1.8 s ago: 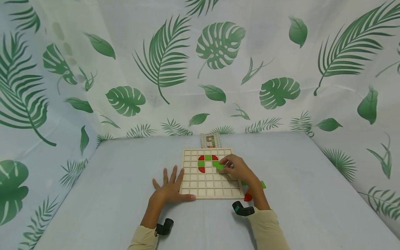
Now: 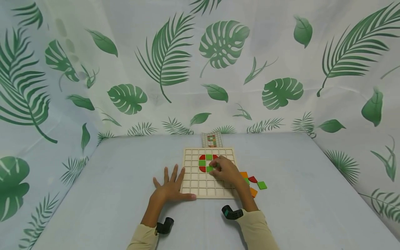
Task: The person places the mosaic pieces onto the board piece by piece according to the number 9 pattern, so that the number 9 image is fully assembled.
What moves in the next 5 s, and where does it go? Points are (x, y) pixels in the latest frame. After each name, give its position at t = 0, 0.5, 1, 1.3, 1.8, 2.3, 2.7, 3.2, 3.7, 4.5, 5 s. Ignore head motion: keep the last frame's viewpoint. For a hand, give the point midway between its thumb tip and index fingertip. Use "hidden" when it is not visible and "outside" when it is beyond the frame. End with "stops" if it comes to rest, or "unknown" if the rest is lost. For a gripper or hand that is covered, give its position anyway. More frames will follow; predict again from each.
right hand: (217, 169) (216, 169) (216, 169) (216, 169) (216, 169) (216, 169) (217, 167) (224, 164) (231, 163) (249, 170) (251, 172)

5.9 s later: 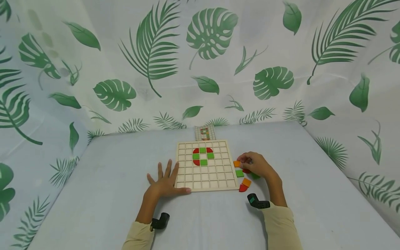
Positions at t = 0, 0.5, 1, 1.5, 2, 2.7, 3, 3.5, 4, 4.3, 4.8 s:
orange square tile: (237, 164) (237, 163) (237, 160) (230, 157) (219, 159) (212, 163) stops
right hand: (245, 163) (243, 163) (243, 160) (235, 158) (224, 160) (218, 163) stops

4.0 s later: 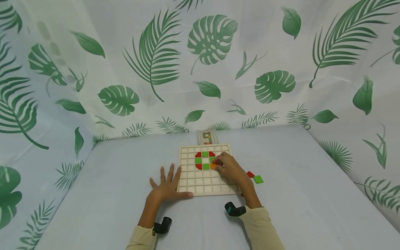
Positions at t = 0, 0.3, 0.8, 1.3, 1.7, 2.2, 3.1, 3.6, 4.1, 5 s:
green square tile: (242, 178) (242, 178) (242, 178) (242, 178) (242, 178) (242, 178) (242, 178) (242, 175) (241, 174) (240, 168)
right hand: (220, 165) (220, 165) (219, 165) (222, 163) (225, 161) (235, 162) (246, 173) (247, 175) (246, 174) (246, 168)

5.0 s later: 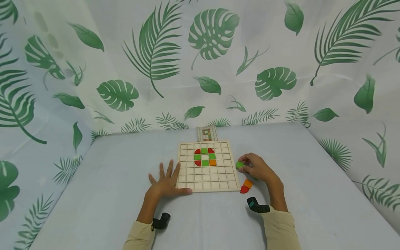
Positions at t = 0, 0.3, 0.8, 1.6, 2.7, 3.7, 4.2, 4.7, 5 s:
green square tile: (240, 165) (238, 164) (229, 165) (220, 167) (214, 170) stops
right hand: (246, 165) (243, 164) (234, 166) (226, 167) (219, 170) (220, 169) (219, 169) (221, 168) (223, 168)

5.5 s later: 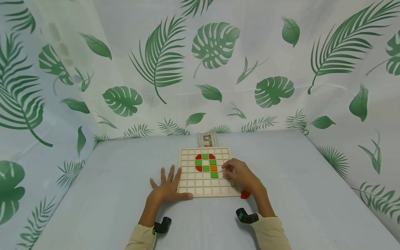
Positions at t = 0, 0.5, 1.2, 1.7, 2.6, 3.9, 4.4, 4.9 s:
green square tile: (259, 181) (259, 181) (257, 182) (258, 182) (256, 180) (255, 173) (250, 172) (242, 170)
right hand: (229, 171) (239, 170) (261, 176) (264, 181) (262, 180) (261, 173) (256, 172) (248, 171)

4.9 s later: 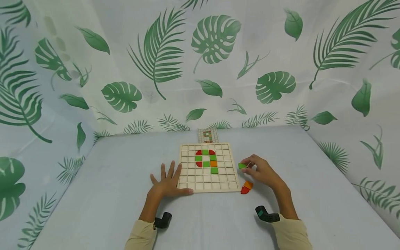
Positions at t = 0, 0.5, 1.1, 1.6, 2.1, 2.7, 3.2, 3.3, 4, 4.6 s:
green square tile: (242, 166) (235, 169) (226, 172) (219, 176) (216, 177) stops

